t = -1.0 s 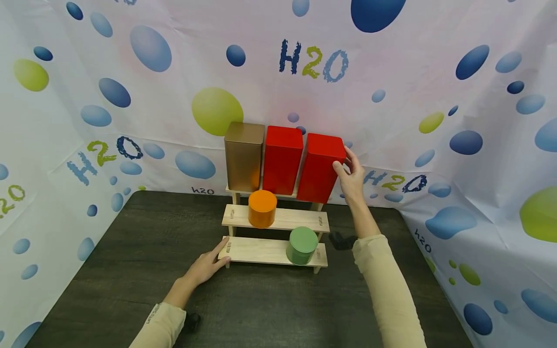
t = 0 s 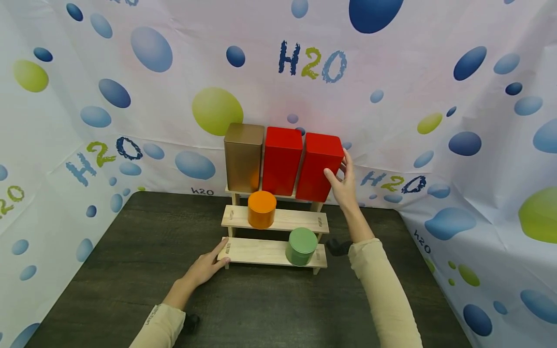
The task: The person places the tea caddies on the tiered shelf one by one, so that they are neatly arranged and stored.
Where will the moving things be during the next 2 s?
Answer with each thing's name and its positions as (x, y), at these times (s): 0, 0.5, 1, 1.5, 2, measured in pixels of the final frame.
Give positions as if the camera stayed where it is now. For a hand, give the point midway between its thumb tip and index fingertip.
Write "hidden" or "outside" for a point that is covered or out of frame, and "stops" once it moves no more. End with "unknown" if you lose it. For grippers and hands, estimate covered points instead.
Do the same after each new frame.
right hand: (334, 158) (334, 157) (334, 158) (335, 166) (338, 189)

